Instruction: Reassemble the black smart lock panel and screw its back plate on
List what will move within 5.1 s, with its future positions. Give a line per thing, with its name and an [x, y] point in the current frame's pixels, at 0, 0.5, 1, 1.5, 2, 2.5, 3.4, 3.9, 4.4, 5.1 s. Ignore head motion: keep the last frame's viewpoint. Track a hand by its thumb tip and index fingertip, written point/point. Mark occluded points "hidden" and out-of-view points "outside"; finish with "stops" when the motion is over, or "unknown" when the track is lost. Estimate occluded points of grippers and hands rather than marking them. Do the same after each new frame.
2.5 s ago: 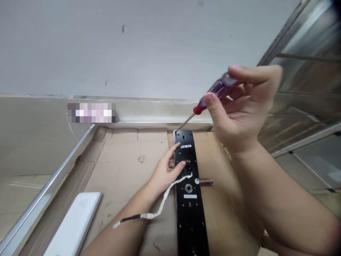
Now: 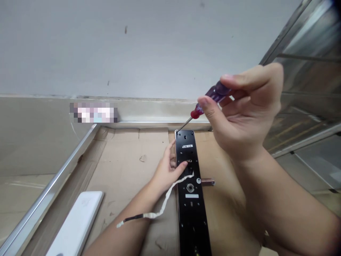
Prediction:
purple-handled screwdriver: [200, 109] [200, 107] [199, 109] [196, 110] [196, 108] [196, 109] [199, 107] [198, 107] [207, 135] [212, 151]
black smart lock panel: [191, 193] [191, 194] [191, 194] [191, 194] [191, 194] [191, 194] [191, 194] [192, 194] [192, 195] [186, 174]
left hand: [187, 161]/[174, 142] [187, 161]/[176, 144] [187, 162]/[178, 147] [188, 162]/[181, 147] [188, 162]/[183, 147] [188, 163]/[184, 148] [189, 163]/[184, 148] [189, 163]/[183, 148] [191, 178]/[190, 165] [172, 147]/[175, 146]
right hand: [202, 109]/[222, 86] [201, 114]/[225, 83] [208, 111]/[224, 91] [213, 104]/[223, 94] [209, 104]/[221, 86] [209, 107]/[220, 92] [205, 109]/[223, 82] [199, 112]/[222, 80] unknown

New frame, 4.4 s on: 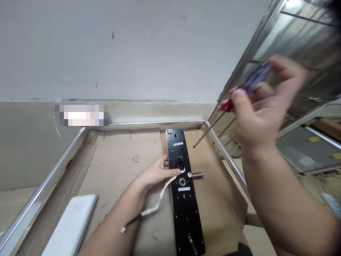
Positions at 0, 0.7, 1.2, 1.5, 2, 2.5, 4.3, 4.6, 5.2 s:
purple-handled screwdriver: [194, 132] [201, 147] [202, 145] [210, 140] [223, 134] [228, 132] [241, 143] [234, 155] [224, 158]
black smart lock panel: [183, 186] [177, 169] [178, 170] [178, 170] [178, 170] [178, 170] [178, 170] [176, 169] [172, 162]
small screw: hidden hidden hidden hidden [179, 154] [183, 161] [186, 167] [192, 184] [190, 187]
left hand: [182, 172]/[181, 161] [164, 145]/[167, 145] [156, 142]/[156, 143] [143, 141]/[143, 143] [179, 159]/[175, 157] [180, 161]/[179, 158] [178, 168]/[174, 153] [172, 160]/[164, 150] [170, 154]/[166, 150]

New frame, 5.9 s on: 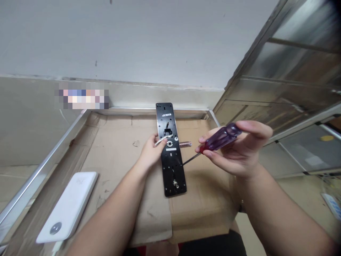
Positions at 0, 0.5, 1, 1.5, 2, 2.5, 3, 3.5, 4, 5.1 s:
purple-handled screwdriver: [209, 145] [205, 152] [206, 155] [208, 159] [208, 162] [210, 166] [208, 163] [209, 160] [210, 162] [214, 163]
right hand: [205, 156]/[242, 130] [203, 162]/[235, 141] unknown

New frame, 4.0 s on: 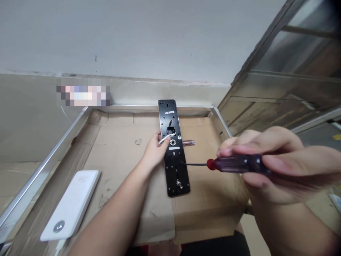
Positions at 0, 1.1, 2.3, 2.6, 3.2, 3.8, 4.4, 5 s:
right hand: [236, 180]/[273, 167] [225, 181]/[266, 166] [243, 175]/[270, 162] [233, 182]/[280, 177] [242, 181]/[276, 169] [240, 171]/[261, 162] [244, 176]/[267, 161] [237, 181]/[264, 172]

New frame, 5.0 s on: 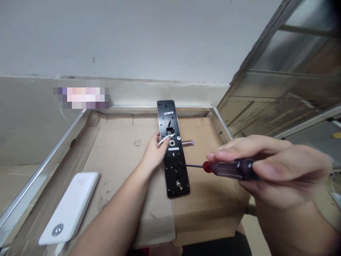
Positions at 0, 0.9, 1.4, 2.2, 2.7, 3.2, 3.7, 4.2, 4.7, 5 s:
purple-handled screwdriver: [215, 168] [214, 169] [217, 166] [220, 166] [218, 169] [220, 169] [222, 170] [248, 138] [221, 129] [223, 127]
right hand: [236, 183]/[262, 173] [225, 191]/[252, 185] [233, 180]/[259, 173] [232, 182]/[270, 170] [254, 204]/[279, 188] [269, 193]/[236, 187] [279, 181]/[242, 187] [339, 117]/[275, 131] [237, 107]/[229, 118] [247, 101]/[232, 117]

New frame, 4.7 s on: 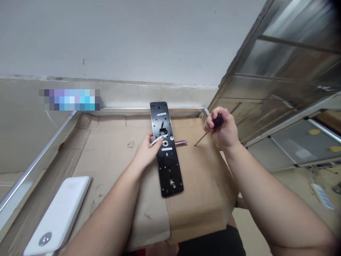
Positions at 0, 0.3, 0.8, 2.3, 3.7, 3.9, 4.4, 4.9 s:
purple-handled screwdriver: [210, 129] [212, 127] [211, 127] [216, 142] hidden [209, 167] [209, 166] [204, 170]
right hand: [223, 108]/[217, 119] [232, 103]/[220, 118] [227, 105]/[219, 118] [280, 115]/[239, 135] unknown

